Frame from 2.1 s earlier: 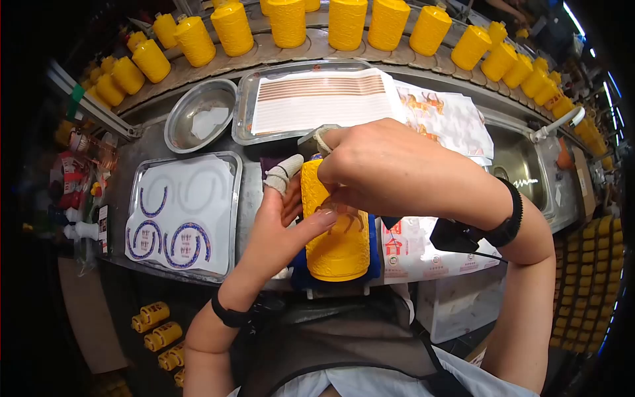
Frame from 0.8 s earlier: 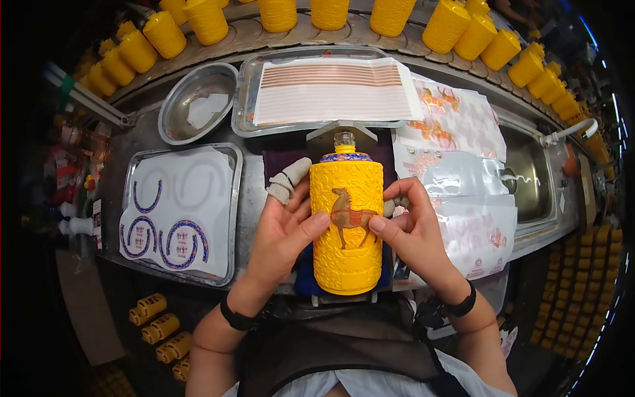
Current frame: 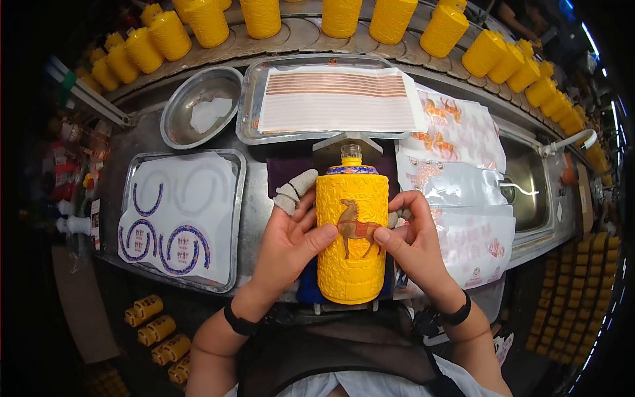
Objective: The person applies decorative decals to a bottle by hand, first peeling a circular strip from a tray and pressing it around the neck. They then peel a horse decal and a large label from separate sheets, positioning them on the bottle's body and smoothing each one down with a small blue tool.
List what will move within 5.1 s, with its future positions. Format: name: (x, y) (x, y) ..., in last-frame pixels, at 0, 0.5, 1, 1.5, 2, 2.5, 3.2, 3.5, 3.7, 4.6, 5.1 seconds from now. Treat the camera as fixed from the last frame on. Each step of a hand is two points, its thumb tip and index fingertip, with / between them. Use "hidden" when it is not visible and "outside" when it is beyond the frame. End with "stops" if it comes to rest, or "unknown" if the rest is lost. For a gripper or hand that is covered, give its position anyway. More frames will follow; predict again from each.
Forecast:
small blue squeegee: hidden hidden hidden hidden hidden hidden hidden hidden hidden (426, 210) (360, 217)
right hand: (374, 229)/(392, 206) (371, 231)/(391, 207) (370, 231)/(391, 207) (381, 226)/(394, 205) (374, 228)/(391, 205) (387, 223)/(393, 207) (379, 225)/(390, 208) (381, 225)/(392, 208) (379, 224)/(392, 206) (435, 177)/(424, 182) (359, 215)/(353, 194)

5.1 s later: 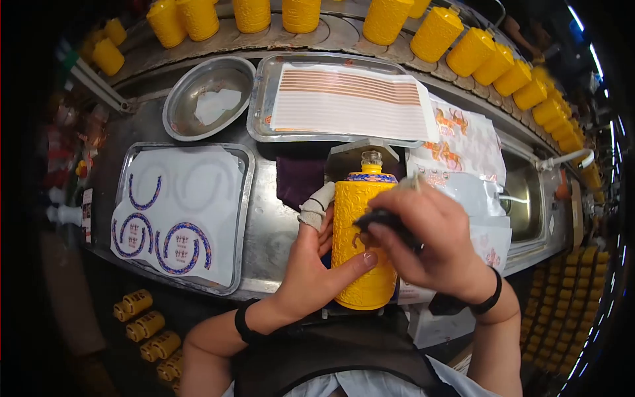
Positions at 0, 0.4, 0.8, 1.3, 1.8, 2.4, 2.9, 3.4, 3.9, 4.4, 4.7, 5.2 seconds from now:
brown horse decal: (367, 235) (377, 237) (375, 235) (375, 234) (374, 238) (360, 236) (364, 236) (362, 234) (385, 240) stops
small blue squeegee: (391, 226) (432, 193) (378, 266) (381, 260) (377, 284) (416, 245) (435, 246) (407, 258) (429, 277) (443, 284) hidden hidden
left hand: (374, 258)/(334, 191) (378, 259)/(344, 190) (350, 256)/(334, 193) (337, 244)/(340, 194) (339, 245)/(336, 194) (366, 253)/(339, 197) (366, 251)/(342, 199) (362, 251)/(339, 199) (378, 267)/(371, 219) (390, 288)/(401, 260) (356, 290)/(357, 249) (353, 285)/(362, 256)
right hand: (387, 224)/(389, 204) (406, 204)/(417, 188) (386, 292)/(385, 285) (378, 301)/(369, 291) (377, 293)/(386, 295) (420, 235)/(432, 224) (430, 241)/(442, 229) (417, 286)/(420, 284) (424, 284)/(432, 273) (426, 274)/(425, 264) (390, 298)/(394, 275) (395, 294)/(395, 274)

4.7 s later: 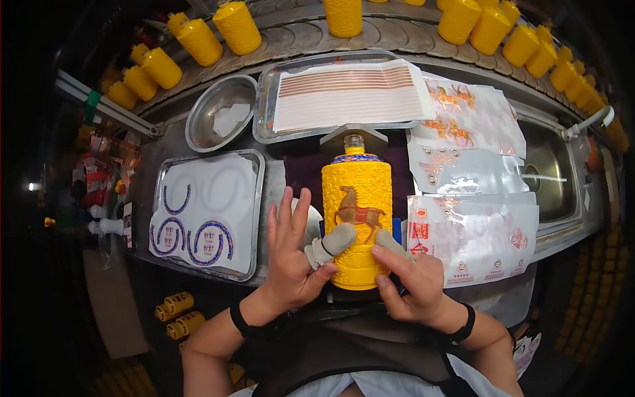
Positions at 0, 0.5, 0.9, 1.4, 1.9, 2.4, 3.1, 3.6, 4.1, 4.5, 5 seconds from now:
small blue squeegee: hidden hidden hidden (420, 211) (380, 237) (435, 231) (435, 229) (428, 226) (415, 266) (407, 270) hidden
left hand: (340, 264)/(343, 226) (337, 260)/(347, 232) (347, 226)/(355, 196) (330, 288)/(334, 255) (356, 272)/(329, 208) (219, 233)/(214, 206) (214, 111)/(214, 102) (204, 122)/(213, 99) (337, 260)/(394, 208) (347, 245)/(396, 201) (349, 269)/(321, 208)
right hand: (382, 276)/(376, 249) (384, 272)/(377, 248) (384, 271)/(381, 247) (425, 192)/(423, 177) (396, 268)/(387, 260) (444, 222)/(446, 199) (440, 220)/(445, 201) (432, 216)/(435, 200) (411, 241)/(409, 229) (373, 259)/(395, 225) (376, 261)/(394, 224)

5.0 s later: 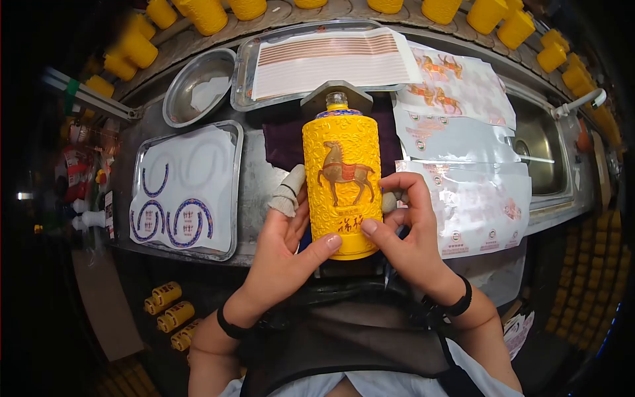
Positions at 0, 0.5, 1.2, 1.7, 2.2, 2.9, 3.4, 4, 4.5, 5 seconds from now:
left hand: (335, 235)/(302, 170) (339, 228)/(302, 170) (341, 228)/(303, 168) (327, 224)/(301, 169) (333, 228)/(302, 170) (338, 229)/(303, 169) unknown
right hand: (365, 226)/(382, 185) (361, 225)/(382, 183) (362, 225)/(381, 183) (366, 222)/(382, 183) (364, 222)/(382, 184) (362, 223)/(382, 183) (359, 224)/(381, 183) (369, 218)/(381, 185) (370, 211)/(382, 183) (379, 227)/(398, 200)

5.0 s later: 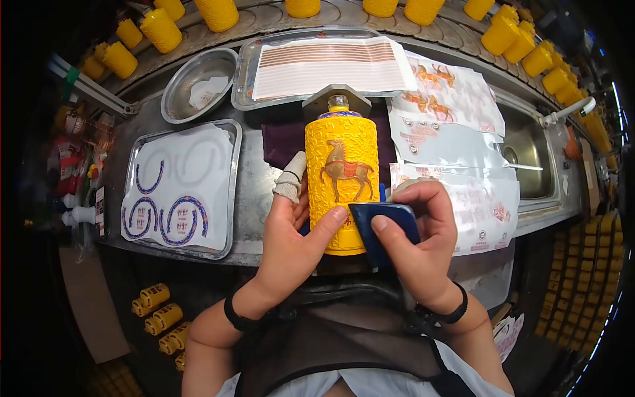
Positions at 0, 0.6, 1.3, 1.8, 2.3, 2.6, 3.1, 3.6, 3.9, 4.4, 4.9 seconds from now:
brown horse decal: (346, 171) (347, 170) (347, 170) (348, 171) (348, 171) (348, 171) (348, 171) (348, 171) (324, 176) (316, 180) (316, 180)
small blue squeegee: (384, 228) (403, 221) (353, 234) (403, 221) (387, 256) (406, 231) (404, 222) (351, 254) (419, 191) (417, 91) (420, 84)
small red calligraphy decal: (347, 214) (353, 216) (351, 214) (353, 217) (353, 217) (353, 217) (353, 217) (353, 217) (322, 219) (313, 221) (313, 221)
left hand: (343, 210)/(306, 156) (343, 210)/(307, 157) (325, 209)/(304, 160) (337, 251)/(337, 217) (344, 250)/(347, 209) (352, 259)/(359, 223) (333, 250)/(328, 210) (352, 260)/(318, 182) (353, 256)/(304, 168) (291, 183)/(252, 112) (286, 114)/(265, 68)
right hand: (380, 221)/(397, 195) (393, 220)/(410, 202) (354, 276)/(337, 269) (404, 208)/(411, 200) (364, 219)/(383, 215) (399, 202)/(401, 197) (395, 227)/(407, 206) (372, 276)/(356, 267) (423, 181)/(424, 165) (397, 63)/(413, 67) (395, 62)/(411, 70)

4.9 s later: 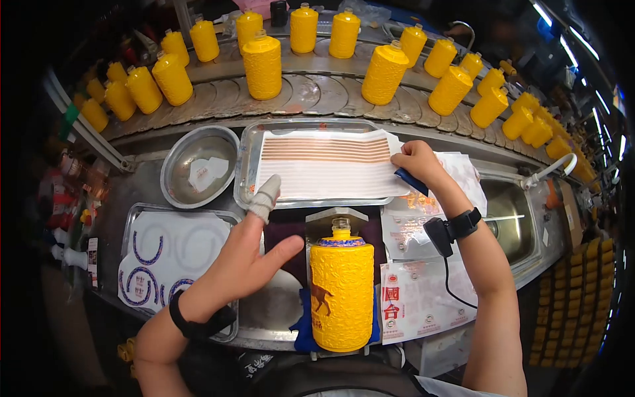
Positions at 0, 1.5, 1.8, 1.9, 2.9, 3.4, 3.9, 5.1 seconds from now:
small blue squeegee: (412, 181) (395, 193) (406, 205) (395, 216) (416, 340) (425, 349) (423, 342) (408, 341)
thin brown decal strip: hidden (345, 162) (356, 163) (359, 174) (364, 345) (367, 342) (370, 338) (382, 331)
left hand: (297, 241)/(274, 182) (303, 157)/(303, 144) (316, 153)/(321, 141) (354, 166)/(356, 144) (333, 350)/(323, 322) (321, 344)/(292, 305) (340, 343)/(311, 305) (359, 355)/(356, 357)
right hand: (390, 159)/(404, 166) (387, 159)/(388, 153) (390, 167)/(387, 155) (372, 181)/(353, 155) (396, 338)/(399, 339) (409, 333)/(410, 335) (406, 328)/(407, 330) (391, 322)/(395, 322)

